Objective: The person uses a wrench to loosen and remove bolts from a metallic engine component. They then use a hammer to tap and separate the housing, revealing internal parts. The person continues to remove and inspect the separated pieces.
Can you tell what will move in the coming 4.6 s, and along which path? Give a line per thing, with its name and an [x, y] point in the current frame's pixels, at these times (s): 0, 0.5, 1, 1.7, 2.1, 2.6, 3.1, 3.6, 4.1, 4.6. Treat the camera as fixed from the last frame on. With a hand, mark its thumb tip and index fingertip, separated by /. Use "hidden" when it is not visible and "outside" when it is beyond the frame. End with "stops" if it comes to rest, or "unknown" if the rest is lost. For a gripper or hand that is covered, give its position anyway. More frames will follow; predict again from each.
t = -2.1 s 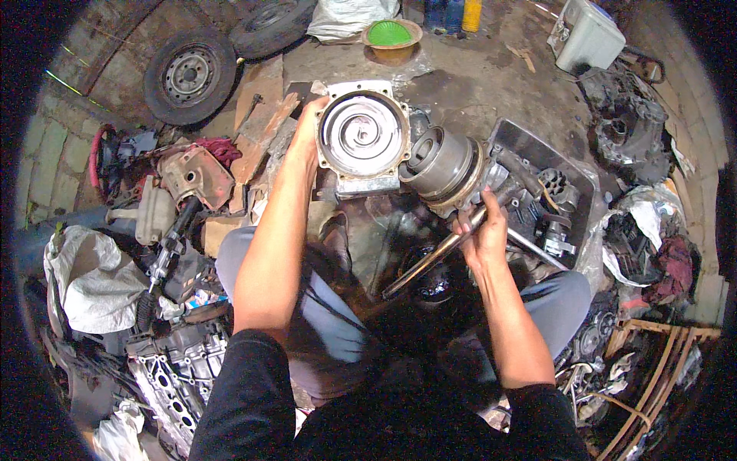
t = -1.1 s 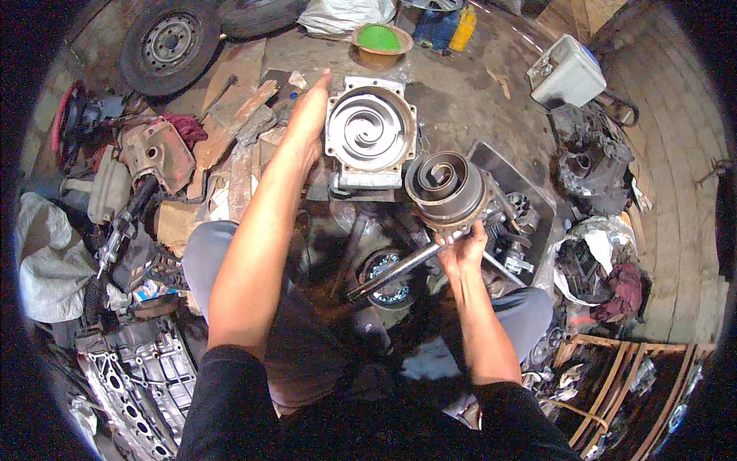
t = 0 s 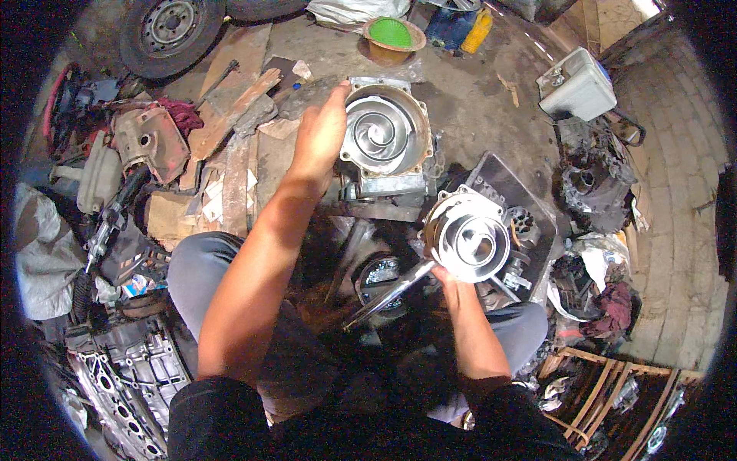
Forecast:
aluminium compressor housing with spiral inside: [385, 135] [370, 130] [384, 137] [376, 136] stops
round metal scroll assembly with flanged cover: [468, 234] [487, 276] [480, 299] [485, 311] [478, 311] [482, 328] [469, 309] [469, 303] [469, 291] [425, 275]
hammer with steel handle: [405, 282] [411, 326] [410, 352] [423, 359] [424, 360] [422, 375] [448, 347] [494, 342] [502, 349] [454, 329]
left hand: [341, 86]/[349, 106] [338, 95]/[329, 85] [363, 101]/[355, 81] [368, 74]/[351, 86] [468, 268]/[474, 213] [477, 375]/[504, 307] [478, 338]/[481, 285] [461, 285]/[468, 280] [457, 259]/[471, 261] [405, 254]/[435, 257]
right hand: [467, 219]/[449, 208] [470, 262]/[454, 249] [483, 277]/[465, 265] [496, 286]/[477, 273] [498, 295]/[482, 282] [500, 317]/[480, 297] [490, 309]/[472, 299] [504, 316]/[507, 308] [533, 315]/[516, 313] [475, 303]/[465, 309]

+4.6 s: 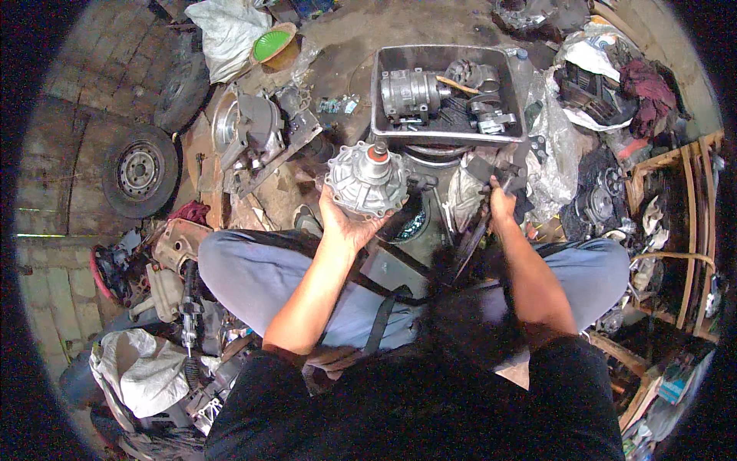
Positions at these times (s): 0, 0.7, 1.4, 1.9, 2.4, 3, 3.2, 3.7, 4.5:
round metal scroll assembly with flanged cover: [366, 182] [344, 181] [375, 165] [385, 158] [404, 153] [413, 163] [413, 158] [436, 137] [441, 118]
hammer with steel handle: [486, 213] [469, 220] [436, 227] stops
left hand: [330, 179]/[364, 163] [318, 182]/[356, 166] [327, 157]/[363, 145] [335, 152]/[355, 138] [375, 149]/[352, 129] [363, 147]/[383, 140] [363, 146]/[387, 143] [405, 174]/[403, 160] [435, 196]/[425, 187]
right hand: [489, 176]/[485, 189] [472, 201]/[483, 206] [400, 113]/[403, 101] [439, 110]/[430, 99] [456, 115]/[449, 106] [469, 108]/[459, 95] [466, 110]/[461, 99] [473, 116]/[465, 109] [476, 100]/[453, 90]

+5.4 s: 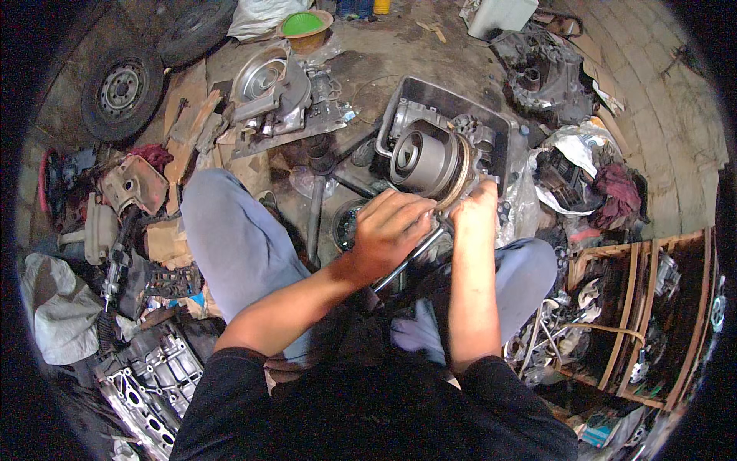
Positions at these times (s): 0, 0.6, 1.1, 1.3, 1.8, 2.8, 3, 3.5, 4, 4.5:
round metal scroll assembly with flanged cover: [434, 165] [419, 161] [416, 165] [419, 167] [412, 167] [420, 172] [421, 172] [429, 173] [422, 178] [421, 179]
left hand: [421, 215]/[427, 206] [415, 203]/[421, 192] [401, 179]/[398, 171] [403, 182]/[400, 172] [407, 191]/[407, 179] [411, 211]/[401, 150] [411, 209]/[404, 150] [412, 198]/[398, 144] [399, 175]/[396, 153] [395, 163]/[380, 159]
right hand: [470, 166]/[455, 150] [460, 159]/[458, 154] [467, 155]/[464, 149] [461, 156]/[459, 152] [465, 158]/[463, 148] [478, 159]/[477, 149] [480, 160]/[477, 150] [487, 155]/[480, 145] [504, 147]/[495, 135] [485, 149]/[478, 138]

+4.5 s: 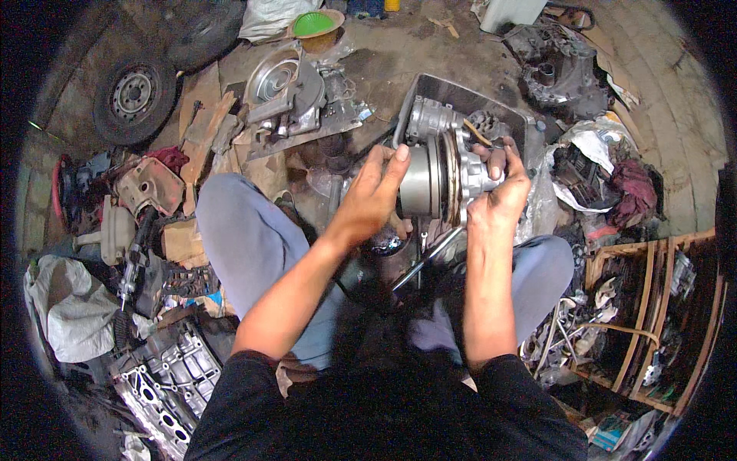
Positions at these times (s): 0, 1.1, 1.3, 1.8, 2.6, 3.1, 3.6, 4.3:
round metal scroll assembly with flanged cover: [442, 177] [455, 173] [449, 177] [470, 181] [430, 217] [423, 210] [464, 207] [459, 204]
small dark metal punch: hidden hidden hidden hidden [304, 219] [363, 168] [410, 161] [388, 156]
left hand: [416, 161]/[401, 157] [432, 189]/[403, 120] [423, 173]/[408, 133] [343, 118]/[382, 117] [317, 212]/[311, 218] [369, 201]/[367, 164] [446, 240]/[460, 153] [424, 239]/[456, 226]
right hand: [506, 147]/[499, 136] [517, 148]/[509, 137] [513, 147]/[506, 136] [527, 164]/[522, 153] [472, 189]/[465, 187] [470, 186]/[460, 176] [480, 189]/[468, 166] [488, 99]/[479, 110]

